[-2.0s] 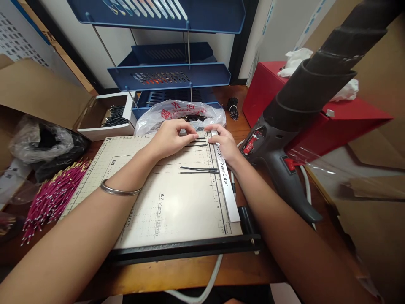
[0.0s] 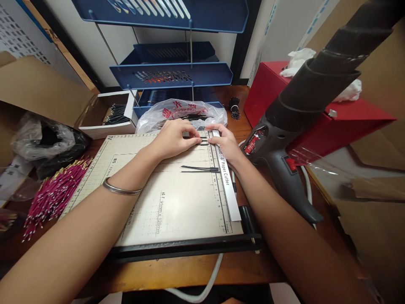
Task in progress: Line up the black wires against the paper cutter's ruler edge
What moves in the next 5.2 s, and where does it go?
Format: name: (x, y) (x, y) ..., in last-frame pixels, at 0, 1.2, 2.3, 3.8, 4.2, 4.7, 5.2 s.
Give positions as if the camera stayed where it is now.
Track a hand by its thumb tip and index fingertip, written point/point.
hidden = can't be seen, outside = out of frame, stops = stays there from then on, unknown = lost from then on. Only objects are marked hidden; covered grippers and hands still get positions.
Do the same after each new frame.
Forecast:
short black wire: (200, 168) (205, 157) (203, 149) stops
left hand: (200, 139)/(199, 141) (204, 155)/(204, 160) (198, 148)/(199, 151) stops
right hand: (208, 140)/(207, 129) (210, 139)/(207, 130) (209, 148)/(213, 124) stops

